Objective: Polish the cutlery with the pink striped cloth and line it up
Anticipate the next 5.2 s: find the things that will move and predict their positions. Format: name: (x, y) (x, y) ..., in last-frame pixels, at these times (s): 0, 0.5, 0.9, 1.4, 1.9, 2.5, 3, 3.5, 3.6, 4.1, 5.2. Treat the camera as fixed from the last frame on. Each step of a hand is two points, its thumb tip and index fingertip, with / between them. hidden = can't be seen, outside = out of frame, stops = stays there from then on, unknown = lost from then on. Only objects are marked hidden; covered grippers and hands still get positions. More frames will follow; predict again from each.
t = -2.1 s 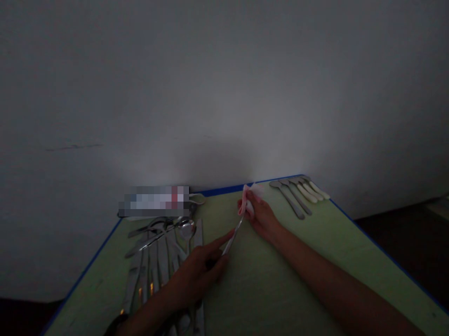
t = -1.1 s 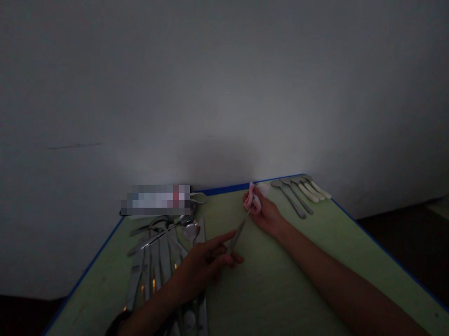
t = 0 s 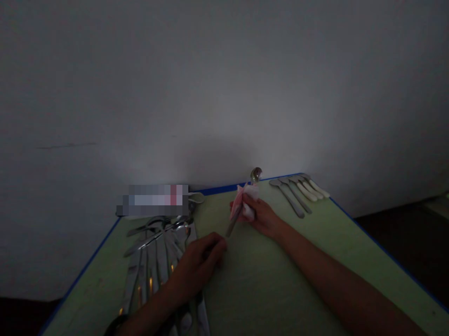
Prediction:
long-handled steel spoon: (240, 208) (239, 209) (237, 208) (236, 207) (236, 207) (237, 210) (232, 210) (235, 207) (235, 206) (231, 205) (236, 218)
pink and white striped cloth: (243, 202) (242, 202) (240, 206) (237, 210) (235, 214) (239, 206) (227, 211) (227, 215) (226, 214) (223, 216) (240, 198)
left hand: (227, 242)/(224, 258) (226, 248)/(230, 252) (226, 244)/(225, 259) (226, 244)/(224, 261) (227, 246)/(224, 262) (228, 247)/(223, 266) (228, 246)/(221, 266) (227, 241)/(224, 260) (225, 238)/(224, 256) (227, 241)/(221, 262) (229, 250)/(216, 268)
right hand: (243, 196)/(238, 201) (242, 198)/(236, 204) (238, 206)/(232, 211) (235, 213)/(230, 219) (233, 220)/(228, 225) (247, 191)/(235, 202) (236, 214)/(231, 218) (228, 221)/(225, 221) (226, 218)/(224, 217) (219, 221)/(220, 216) (246, 194)/(239, 204)

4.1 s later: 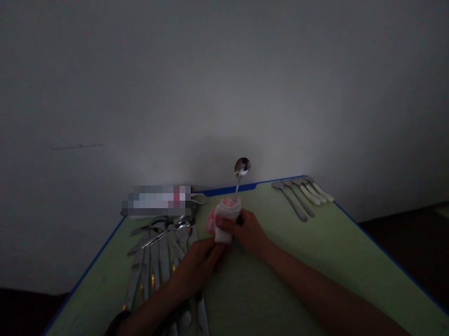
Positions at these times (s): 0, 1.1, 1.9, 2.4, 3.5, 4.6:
long-handled steel spoon: (232, 207) (237, 221) (235, 221) (237, 223) stops
pink and white striped cloth: (224, 218) (241, 200) (244, 201) (248, 200) (246, 203) hidden
left hand: (227, 244)/(221, 264) (230, 253)/(216, 271) (227, 245)/(235, 231) (227, 246)/(235, 231) (226, 247)/(234, 235) (229, 254)/(234, 236)
right hand: (219, 223)/(221, 218) (247, 197)/(240, 207) (240, 206)/(240, 198) (249, 197)/(246, 195) (249, 194)/(241, 201) unknown

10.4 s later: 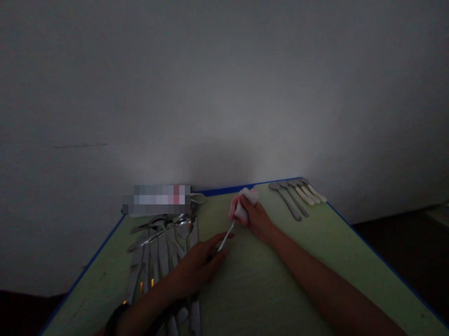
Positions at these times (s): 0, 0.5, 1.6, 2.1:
right hand: (243, 196)/(235, 206) (239, 205)/(235, 207) (237, 204)/(234, 205) (241, 198)/(237, 202)

